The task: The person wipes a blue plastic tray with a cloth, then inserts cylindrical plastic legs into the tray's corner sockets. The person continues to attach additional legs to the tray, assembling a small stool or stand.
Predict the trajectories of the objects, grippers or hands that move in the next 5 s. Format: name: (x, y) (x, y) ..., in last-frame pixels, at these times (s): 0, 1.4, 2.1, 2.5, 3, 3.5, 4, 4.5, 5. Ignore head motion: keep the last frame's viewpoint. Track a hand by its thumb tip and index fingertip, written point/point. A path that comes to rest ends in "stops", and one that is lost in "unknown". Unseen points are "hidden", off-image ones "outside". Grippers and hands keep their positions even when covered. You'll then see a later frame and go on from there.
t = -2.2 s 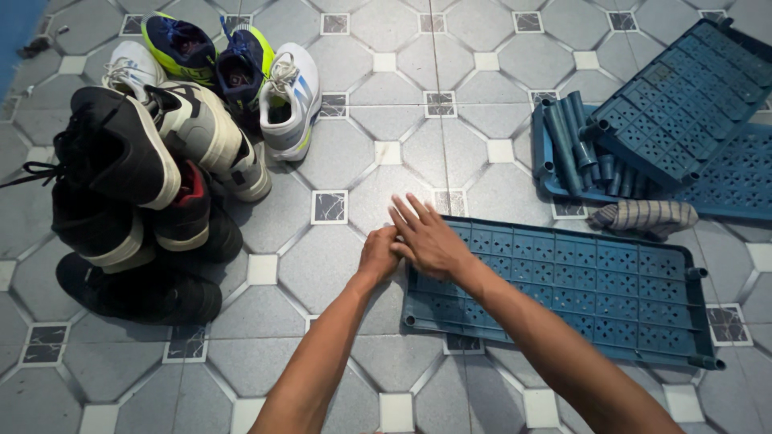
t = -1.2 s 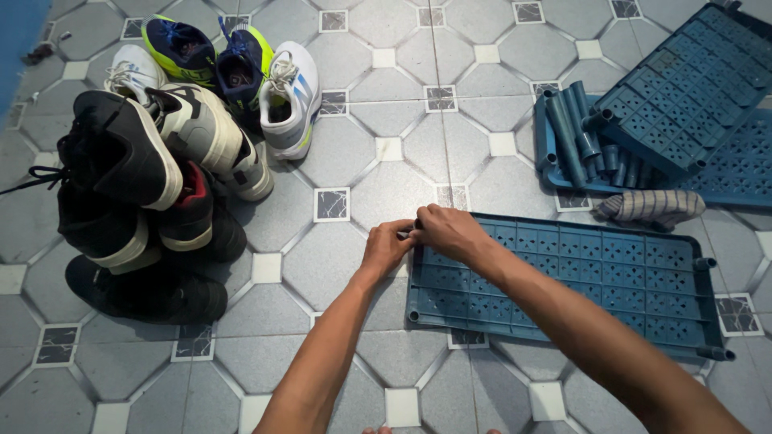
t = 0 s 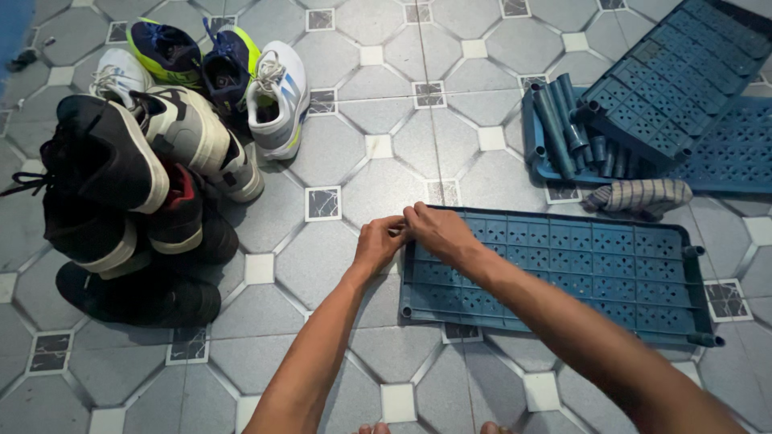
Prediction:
blue perforated plastic tray: (552, 274) (560, 273) (556, 275) (556, 258) (558, 245) (565, 237) (568, 234) (562, 248) (564, 254)
short blue plastic leg: (408, 225) (410, 228) (412, 221) (418, 197) (424, 186) (434, 172) stops
short blue plastic leg: hidden hidden hidden hidden (586, 146) (581, 135) (579, 140) (504, 187) (428, 242)
left hand: (412, 232)/(408, 219) (414, 245)/(410, 220) (415, 234)/(415, 217) (419, 208)/(417, 194) (426, 194)/(421, 188) (430, 189)/(424, 175) (429, 198)/(425, 183) (425, 259)/(423, 233) (413, 270)/(416, 248)
right hand: (409, 228)/(414, 220) (410, 226)/(417, 221) (469, 233)/(468, 216) (513, 205)/(513, 194) (580, 150)/(599, 139) (581, 137)/(591, 138) (571, 147)/(574, 136) (499, 195)/(504, 180) (435, 254)/(426, 232)

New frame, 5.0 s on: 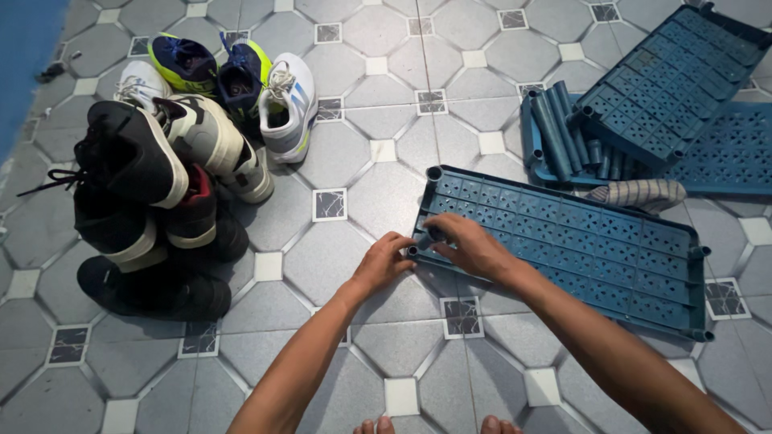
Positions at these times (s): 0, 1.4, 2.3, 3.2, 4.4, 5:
short blue plastic leg: (427, 237) (410, 248) (402, 252) stops
right hand: (433, 249)/(425, 228) (414, 251)/(398, 240) (415, 259)/(402, 245) (414, 257)/(411, 248) (400, 261)/(416, 244) (406, 252)/(416, 241)

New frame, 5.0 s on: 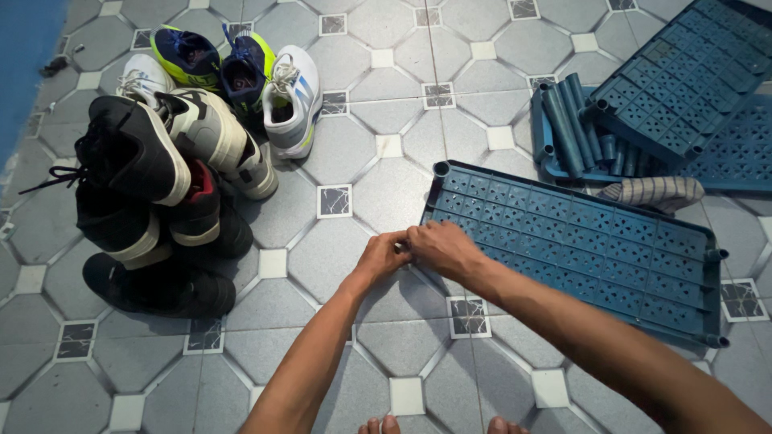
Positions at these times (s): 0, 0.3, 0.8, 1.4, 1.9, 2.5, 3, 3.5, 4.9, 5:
blue perforated plastic tray: (571, 247) (571, 249) (570, 249) (569, 248) (566, 249) (532, 230) (518, 217) (500, 213) (489, 216) (488, 218)
short blue plastic leg: (407, 246) (417, 242) (406, 246) (411, 246) (415, 243) (383, 210) (371, 193) (358, 175) stops
left hand: (412, 256)/(415, 239) (416, 253)/(415, 238) (413, 252)/(415, 239) (415, 255)/(418, 240) (413, 252)/(417, 231) (394, 219)/(387, 209) (400, 188)/(402, 161) (476, 239)/(480, 204) (492, 177)/(488, 171) (500, 174)/(495, 167)
right hand: (413, 249)/(423, 238) (416, 254)/(425, 234) (409, 251)/(421, 242) (417, 252)/(415, 239) (412, 260)/(432, 241) (507, 214)/(511, 204) (506, 223)/(509, 206) (499, 225)/(503, 203) (549, 173)/(551, 163) (549, 175)/(550, 167)

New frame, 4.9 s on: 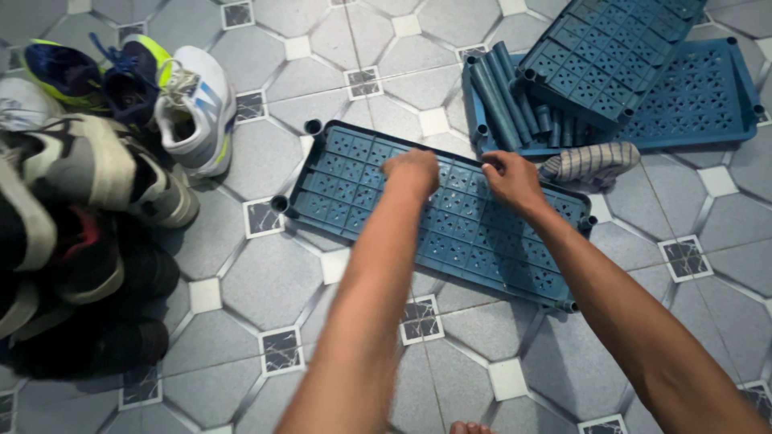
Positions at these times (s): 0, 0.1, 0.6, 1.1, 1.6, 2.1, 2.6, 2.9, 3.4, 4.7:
blue perforated plastic tray: (434, 212) (433, 214) (417, 201) (417, 201) (435, 201) (430, 204) (415, 198) (414, 192) stops
short blue plastic leg: hidden hidden hidden (523, 112) (512, 76) (543, 136) (573, 203) (583, 255) (562, 277) (550, 279)
left hand: (425, 178)/(423, 170) (432, 174)/(428, 165) outside (457, 165)/(456, 151) (479, 239)/(478, 209) (506, 278)/(501, 239) (529, 291)/(546, 271) (532, 286)/(537, 282) stops
right hand: (484, 166)/(486, 154) (484, 168)/(486, 157) (474, 186)/(476, 171) (519, 120)/(521, 98) (513, 86)/(511, 58) (544, 140)/(541, 134) (580, 204)/(575, 190) (580, 260)/(588, 264) (564, 287)/(566, 259) (563, 292)/(550, 272)

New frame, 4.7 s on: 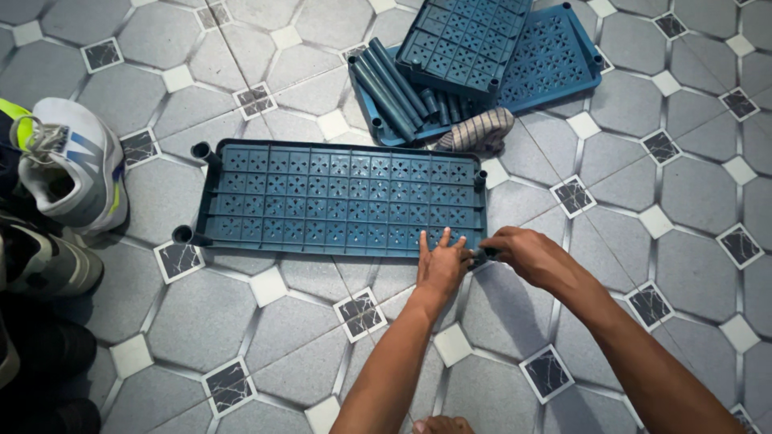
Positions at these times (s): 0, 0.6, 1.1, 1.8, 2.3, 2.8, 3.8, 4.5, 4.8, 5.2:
right hand: (499, 261)/(484, 247) (485, 259)/(502, 248) (500, 275)/(478, 245) (492, 271)/(486, 235) (480, 257)/(506, 249) (496, 262)/(488, 240) (485, 263)/(496, 242) (493, 267)/(489, 239) (484, 254)/(503, 247) (491, 268)/(497, 243)

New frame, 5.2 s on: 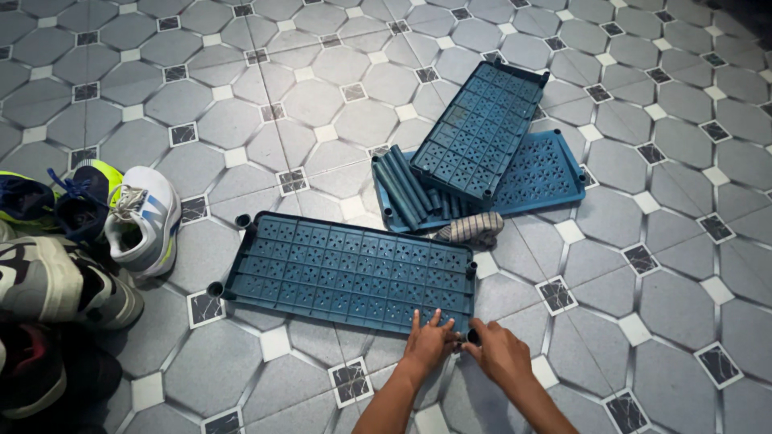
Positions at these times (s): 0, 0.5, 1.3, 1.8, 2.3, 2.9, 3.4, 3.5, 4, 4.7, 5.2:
blue perforated plastic tray: (353, 276) (351, 274) (351, 273) (347, 272) (347, 274) (344, 268) stops
short blue plastic leg: hidden hidden hidden hidden (437, 198) (475, 244) (468, 251) stops
left hand: (458, 348)/(458, 338) (453, 340)/(457, 333) (411, 300)/(402, 241) (407, 303)/(390, 240) (407, 303)/(390, 240) (432, 299)/(424, 245) (441, 304)/(449, 252) stops
right hand: (465, 350)/(474, 326) (457, 331)/(481, 333) (446, 233)/(449, 220) (430, 206)/(424, 183) (432, 205)/(438, 194) (476, 253)/(472, 231) (476, 255)/(466, 238) (475, 258)/(464, 242) (464, 256)/(479, 250) (470, 258)/(462, 245) (464, 262)/(463, 234)

